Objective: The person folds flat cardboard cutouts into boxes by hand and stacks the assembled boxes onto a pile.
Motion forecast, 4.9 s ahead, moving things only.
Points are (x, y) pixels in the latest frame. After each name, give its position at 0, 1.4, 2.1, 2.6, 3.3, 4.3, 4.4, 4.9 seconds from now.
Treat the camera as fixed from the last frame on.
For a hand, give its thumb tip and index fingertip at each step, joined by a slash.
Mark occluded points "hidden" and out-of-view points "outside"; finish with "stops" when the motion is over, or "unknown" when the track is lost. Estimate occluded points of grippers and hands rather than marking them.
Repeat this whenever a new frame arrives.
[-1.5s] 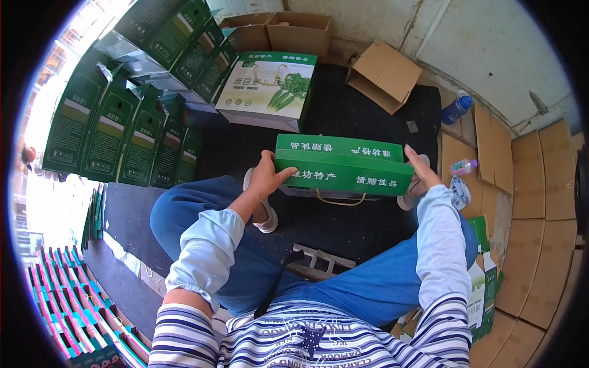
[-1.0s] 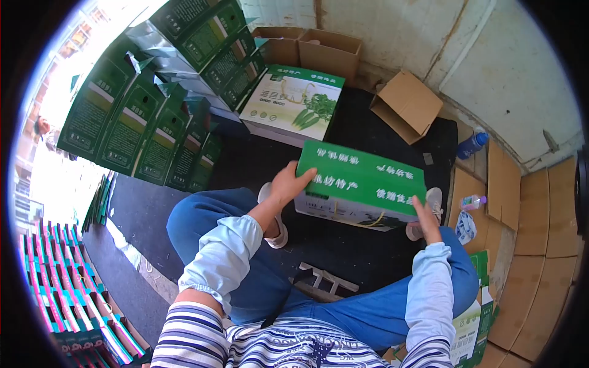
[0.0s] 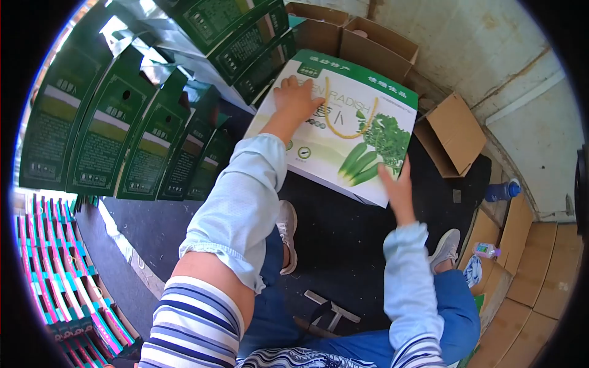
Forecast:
green and white radish gift box: (339, 127) (319, 93) (316, 87) (301, 87) (249, 52) stops
green and white radish gift box: (339, 126) (339, 126) (324, 138) (316, 143) (276, 93) stops
left hand: (321, 101)/(310, 82) (329, 143)/(334, 110) (322, 136)/(322, 101) (301, 129)/(301, 102) (285, 124)/(282, 99) unknown
right hand: (380, 167)/(401, 151) (389, 116)/(372, 118) (380, 110)/(366, 112) (355, 104)/(346, 111) (312, 98)/(308, 104) unknown

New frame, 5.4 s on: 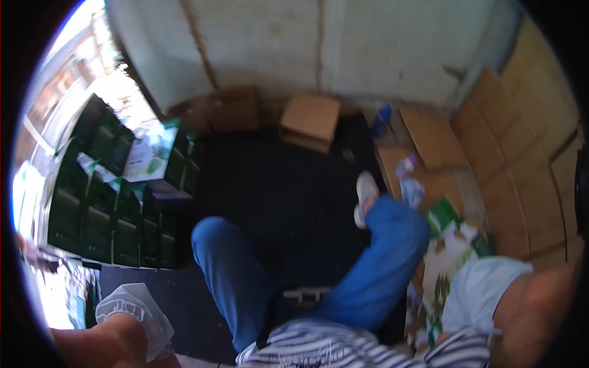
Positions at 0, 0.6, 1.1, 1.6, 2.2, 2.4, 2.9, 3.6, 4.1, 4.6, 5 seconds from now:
green and white radish gift box: (448, 267) (448, 267) (461, 284) (461, 282) (462, 276) (463, 273) (473, 263) (322, 154) (226, 189) (253, 226) (259, 219)
right hand: (484, 237)/(491, 192) (440, 295)/(435, 295) (434, 295)/(431, 291) (456, 292)/(450, 287) (461, 295)/(457, 290) (460, 293)/(456, 287) (468, 287)/(464, 282) (391, 229)/(389, 207) (329, 252)/(308, 263) (284, 221)/(296, 206) (282, 212)/(286, 205)

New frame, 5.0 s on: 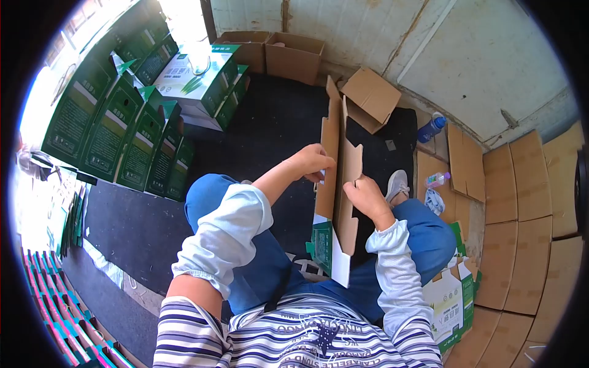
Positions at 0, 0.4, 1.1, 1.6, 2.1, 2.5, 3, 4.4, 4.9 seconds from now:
green and white radish gift box: (335, 184) (362, 173) (350, 169) (348, 162) (344, 161) (350, 168) (352, 160) (350, 160) (351, 168)
left hand: (331, 167)/(331, 162) (327, 175)/(334, 133) (335, 178)/(348, 142) (338, 170)/(346, 138) (339, 168)/(346, 139) (338, 168)/(343, 139) (342, 169)/(336, 151) (342, 222)/(346, 209) (299, 194)/(308, 184)
right hand: (348, 183)/(349, 177) (400, 157)/(404, 166) (381, 147)/(384, 148) (382, 118)/(378, 100) (353, 173)/(360, 171) (366, 242)/(359, 231) (354, 202)/(358, 190) (405, 152)/(405, 144) (437, 188)/(432, 181)

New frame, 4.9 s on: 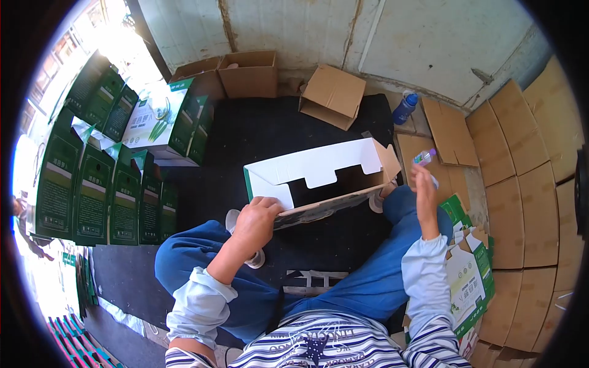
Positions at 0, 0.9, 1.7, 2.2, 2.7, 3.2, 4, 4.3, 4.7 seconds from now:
green and white radish gift box: (320, 179) (315, 180) (314, 183) (316, 201) (308, 137) (319, 180) (326, 194) (324, 195) (322, 198)
left hand: (275, 219)/(281, 207) (298, 214)/(291, 183) (291, 200)/(278, 178) (235, 180)/(255, 193) (208, 155)/(224, 146) (250, 189)/(250, 178) (283, 198)/(273, 190) (275, 196)/(270, 186) (265, 193)/(258, 180)
right hand: (418, 175)/(411, 169) (354, 199)/(355, 167) (357, 189)/(363, 169) (387, 155)/(375, 173) (400, 156)/(388, 147) (392, 176)/(380, 176) (371, 185)/(371, 172) (376, 183)/(383, 156) (371, 173)/(373, 169)

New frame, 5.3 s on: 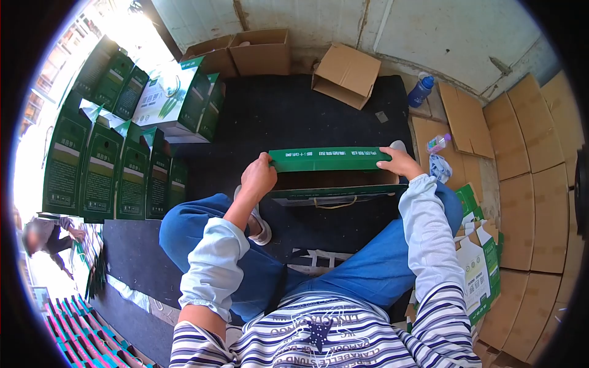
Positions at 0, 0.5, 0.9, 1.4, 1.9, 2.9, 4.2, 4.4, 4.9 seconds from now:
green and white radish gift box: (333, 175) (326, 173) (325, 174) (327, 174) (334, 172) (330, 173) (320, 163) (322, 158) (306, 153)
left hand: (270, 168)/(267, 160) (273, 176)/(271, 172) (288, 164)/(282, 168) (288, 180)/(281, 170) (289, 179)/(280, 168) (286, 176)/(273, 166) (268, 146)/(263, 149) (286, 186)/(278, 201) (306, 184)/(305, 189)
right hand: (378, 165)/(381, 149) (377, 173)/(377, 151) (375, 171)/(372, 149) (375, 171)/(372, 150) (389, 146)/(396, 143) (388, 178)/(389, 173) (375, 153)/(377, 143) (377, 141)/(377, 137) (358, 145)/(363, 132)

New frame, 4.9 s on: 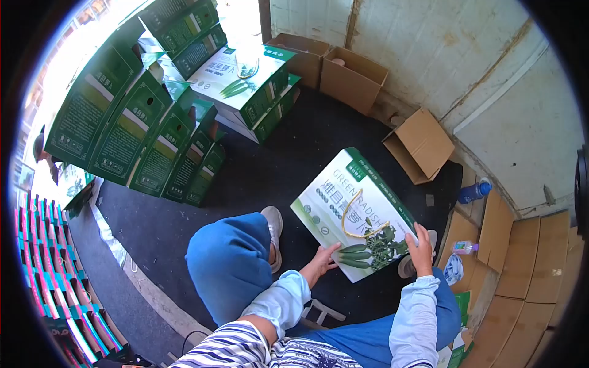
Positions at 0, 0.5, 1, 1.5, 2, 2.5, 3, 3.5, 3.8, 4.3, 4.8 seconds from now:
green and white radish gift box: (354, 213) (335, 109) (256, 79) (237, 59) stops
flat green and white box cutout: (457, 348) (457, 348) (457, 348) (457, 348) (457, 348) (457, 348) (457, 348) outside outside hidden (508, 250)
left hand: (341, 243)/(335, 243) (296, 148)/(283, 138) (225, 100)/(206, 98) (251, 80)/(245, 65) (313, 148)/(333, 120) unknown
right hand: (408, 236)/(417, 224) (411, 156)/(409, 147) (308, 73)/(319, 68) (291, 168)/(290, 158) (406, 327)/(412, 314) (436, 343)/(447, 332) (420, 356)/(429, 355) outside/(416, 366) outside unknown

